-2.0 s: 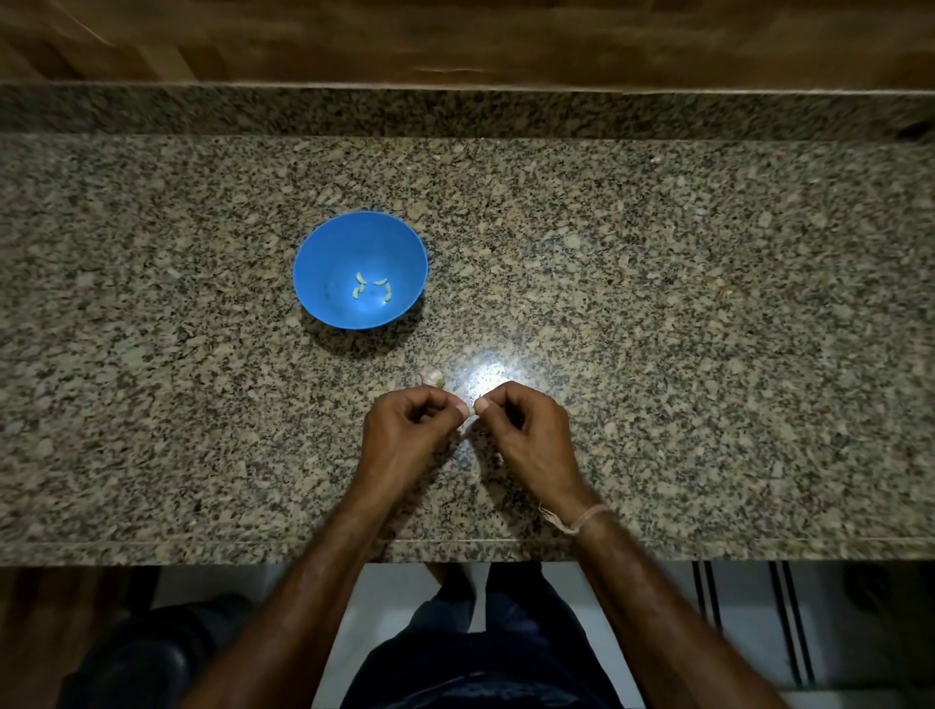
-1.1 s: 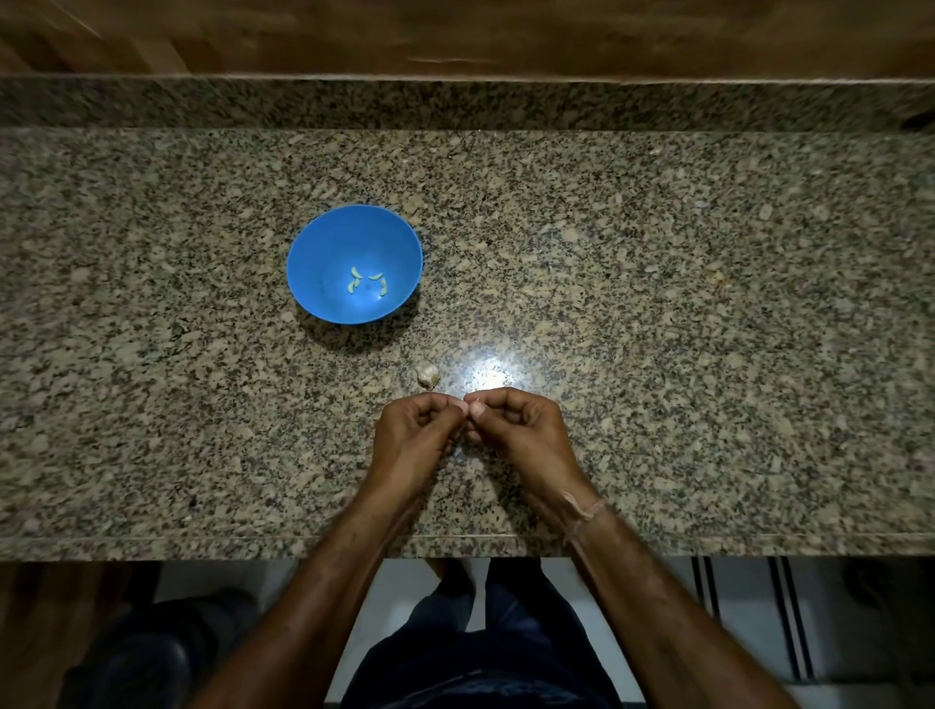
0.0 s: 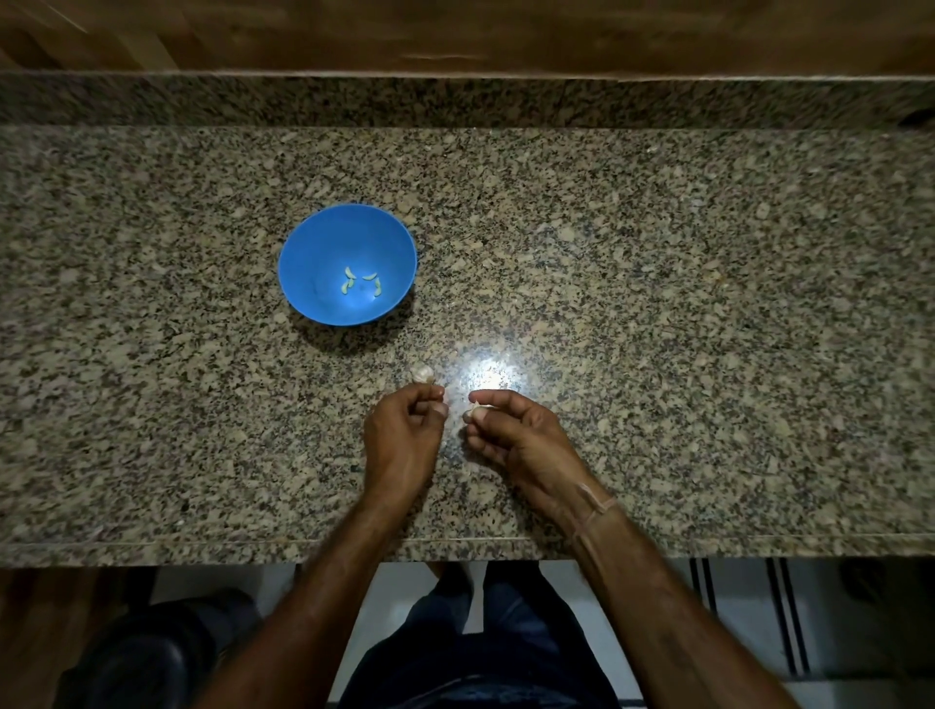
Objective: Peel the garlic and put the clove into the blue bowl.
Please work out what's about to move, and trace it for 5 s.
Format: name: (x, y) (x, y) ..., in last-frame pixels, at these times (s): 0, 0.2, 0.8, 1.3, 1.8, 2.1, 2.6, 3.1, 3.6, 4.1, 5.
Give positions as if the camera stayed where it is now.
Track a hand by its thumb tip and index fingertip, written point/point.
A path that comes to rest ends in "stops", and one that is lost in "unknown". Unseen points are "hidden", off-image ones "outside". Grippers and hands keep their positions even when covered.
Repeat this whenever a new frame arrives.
garlic clove: (470, 414) (464, 409) (462, 418) (451, 404) (457, 415) (457, 417) (453, 411) (460, 404) (457, 404) (463, 403) (455, 406)
left hand: (441, 402)/(444, 396) (452, 400)/(457, 408) (455, 410)/(459, 417) (441, 402)/(444, 405) (444, 410)/(453, 406) (447, 411)/(454, 410) (443, 406)/(451, 408) (450, 401)/(453, 398) (454, 401)/(449, 403) (457, 403)/(456, 399) (446, 403)/(443, 411)
right hand: (473, 419)/(470, 403) (468, 415)/(469, 407) (466, 418)/(469, 413) (482, 417)/(473, 410) (460, 417)/(455, 421) (462, 415)/(463, 420) (456, 415)/(460, 410) (464, 408)/(460, 393) (463, 406)/(460, 392) (466, 408)/(466, 401) (460, 407)/(458, 401)

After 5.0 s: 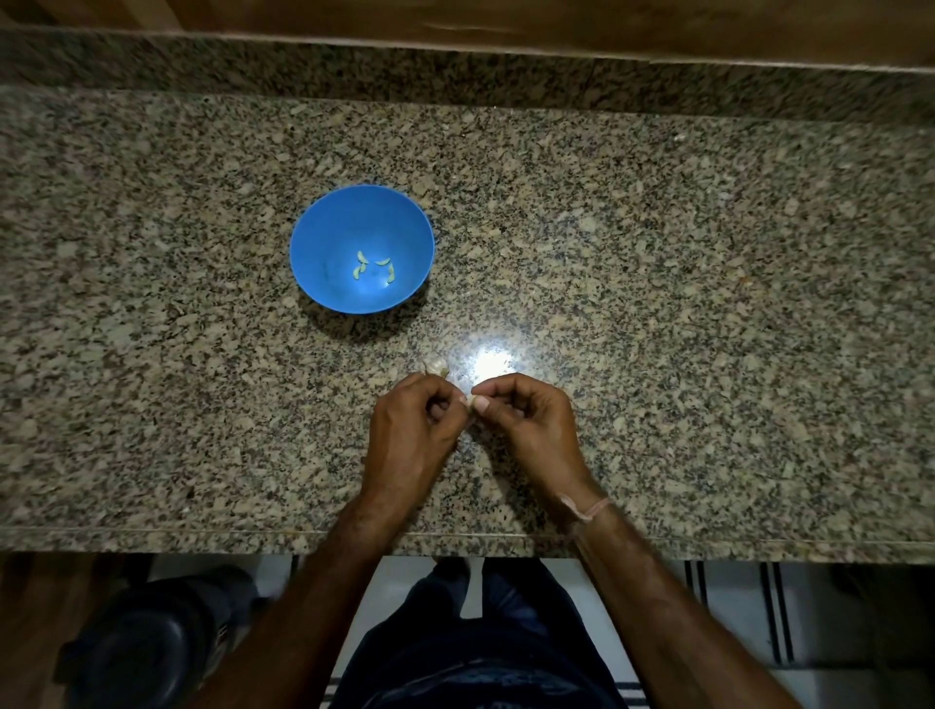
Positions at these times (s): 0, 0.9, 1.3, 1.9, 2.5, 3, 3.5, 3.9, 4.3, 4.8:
garlic clove: (470, 401) (472, 402) (486, 391) (482, 397) (461, 405) (427, 403) (392, 406) stops
garlic skin pieces: hidden hidden hidden hidden hidden (474, 398) (487, 392) (487, 392) (487, 393) (410, 444)
left hand: (463, 398)/(459, 406) (463, 390)/(468, 414) (462, 392)/(464, 393) (478, 393)/(476, 391) (457, 402)/(462, 417) (417, 408)/(420, 406) (455, 450)/(442, 432) (489, 415)/(467, 390) (488, 397)/(498, 404) (416, 444)/(419, 441)
right hand: (477, 402)/(475, 396) (483, 397)/(479, 391) (496, 392)/(492, 391) (487, 398)/(484, 398) (469, 412)/(466, 408) (476, 412)/(469, 400) (522, 426)/(521, 390) (531, 407)/(520, 377) (549, 408)/(538, 384) (476, 452)/(478, 387)

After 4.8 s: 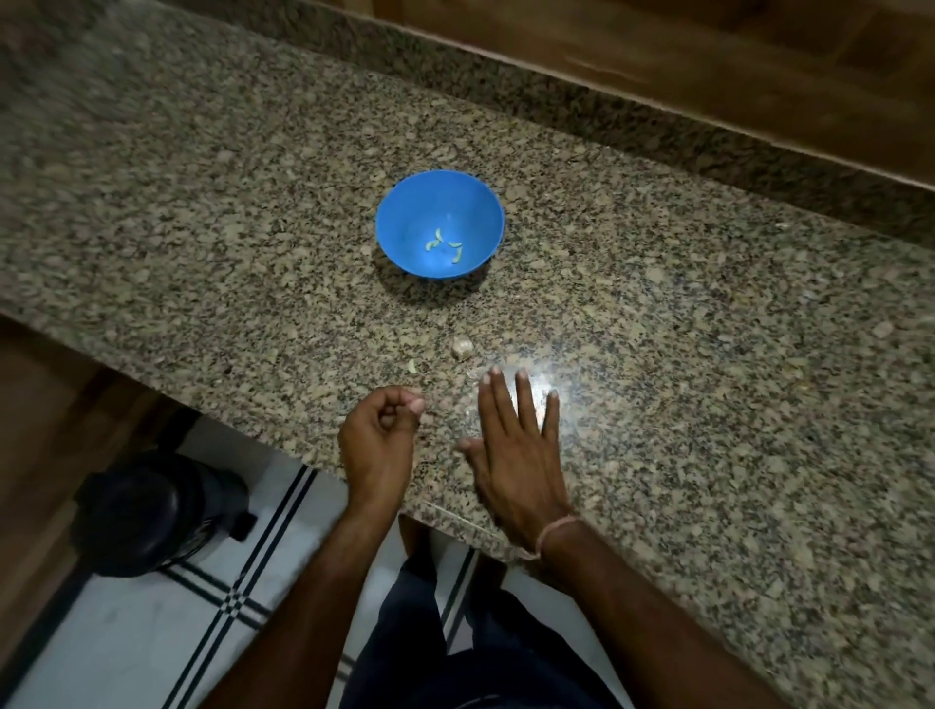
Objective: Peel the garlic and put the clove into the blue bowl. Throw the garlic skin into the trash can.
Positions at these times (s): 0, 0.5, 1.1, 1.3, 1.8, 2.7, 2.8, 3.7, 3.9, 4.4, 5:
garlic skin pieces: (413, 406) (418, 410) (417, 421) (344, 431) outside (76, 574) (96, 561) hidden hidden hidden hidden
left hand: (416, 402)/(419, 400) (418, 404)/(416, 406) (391, 415)/(391, 419) (311, 436)/(311, 442) outside (40, 578)/(38, 581) (67, 561)/(64, 566) (87, 526)/(81, 519) (85, 521)/(110, 515) outside (33, 521)/(39, 485)
right hand: (465, 432)/(490, 377) (464, 408)/(455, 381) (440, 431)/(428, 440) (342, 436)/(334, 448) (8, 584)/outside (83, 537)/(67, 540) (104, 528)/(88, 531) (106, 519)/(114, 518) (79, 503)/(92, 508) outside (36, 527)/(60, 510)

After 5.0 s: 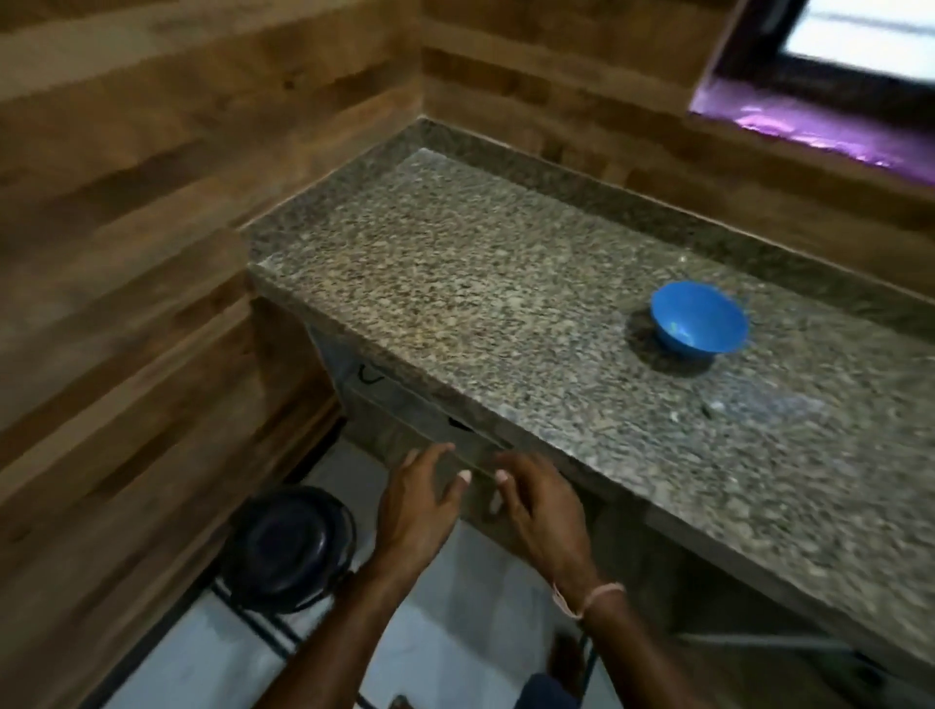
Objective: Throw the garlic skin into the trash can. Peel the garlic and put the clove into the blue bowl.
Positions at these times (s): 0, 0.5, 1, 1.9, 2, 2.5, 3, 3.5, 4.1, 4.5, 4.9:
garlic clove: (673, 415) (673, 415) (669, 422) (671, 339) stops
garlic bulb: (714, 408) (714, 408) (714, 408) (714, 408) (716, 408) (745, 409) (773, 412) (774, 411) (781, 403) stops
left hand: (463, 472)/(453, 448) (677, 445)/(665, 422) (673, 418)/(685, 415) (740, 372)/(737, 361) (745, 406)/(736, 392) (766, 403)/(755, 397) (782, 404)/(774, 403) (783, 392)/(780, 404) (792, 391)/(790, 392) (803, 393)/(789, 389) (795, 387)/(785, 395)
right hand: (499, 469)/(491, 465) (724, 460)/(718, 446) (722, 442)/(744, 405) (727, 443)/(751, 401) (726, 441)/(751, 400) (776, 419)/(775, 403) (801, 407)/(804, 388) (798, 411)/(801, 398) (805, 407)/(812, 397) (804, 409)/(805, 391) (807, 406)/(805, 390)

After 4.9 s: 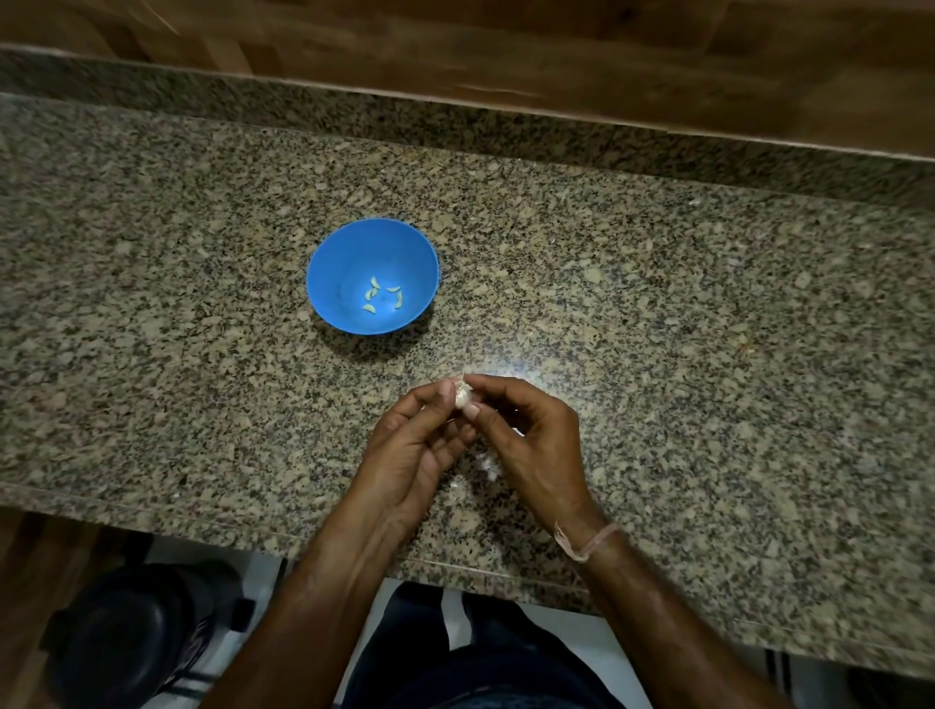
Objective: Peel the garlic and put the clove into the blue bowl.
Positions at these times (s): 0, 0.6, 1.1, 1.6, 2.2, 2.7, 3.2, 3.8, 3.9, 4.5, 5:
garlic bulb: (462, 393) (462, 399) (460, 413) (450, 420) (409, 403) stops
garlic clove: hidden hidden hidden (466, 420) hidden hidden (453, 442) (455, 438) (453, 437) (452, 442) (450, 451)
left hand: (450, 385)/(462, 382) (461, 391)/(467, 396) (455, 400)/(466, 411) (439, 406)/(445, 414) (419, 438)/(392, 422) (431, 463)/(428, 445) (445, 436)/(452, 437) (451, 432)/(453, 450) (448, 429)/(451, 443) (444, 431)/(443, 443) (447, 444)/(443, 456)
right hand: (471, 406)/(471, 378) (473, 405)/(467, 389) (469, 412)/(464, 405) (471, 415)/(470, 414) (469, 449)/(467, 456) (465, 451)/(470, 467) (449, 442)/(456, 461) (463, 431)/(462, 442) (460, 431)/(457, 445) (458, 433)/(457, 456) (459, 441)/(458, 454)

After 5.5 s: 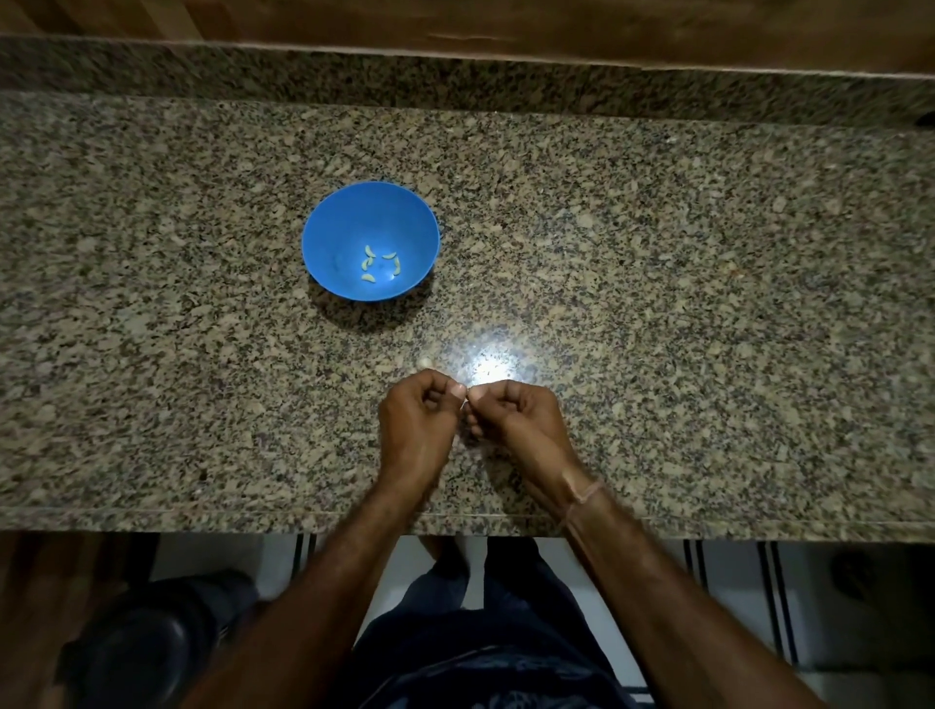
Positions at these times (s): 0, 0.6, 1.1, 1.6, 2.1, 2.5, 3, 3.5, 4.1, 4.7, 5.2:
left hand: (456, 386)/(459, 398) (449, 413)/(448, 410) (452, 413)/(449, 409) (458, 399)/(463, 402) (456, 398)/(458, 410) (459, 403)/(457, 424) (457, 393)/(453, 415) (466, 386)/(462, 405) (463, 385)/(461, 399) (464, 389)/(467, 407) (461, 387)/(465, 395)
right hand: (473, 394)/(470, 409) (482, 411)/(487, 420) (483, 412)/(489, 424) (468, 404)/(470, 405) (472, 402)/(472, 427) (473, 396)/(482, 421) (464, 396)/(471, 414) (476, 389)/(483, 406) (484, 384)/(484, 405) (488, 385)/(494, 406) (480, 397)/(477, 393)

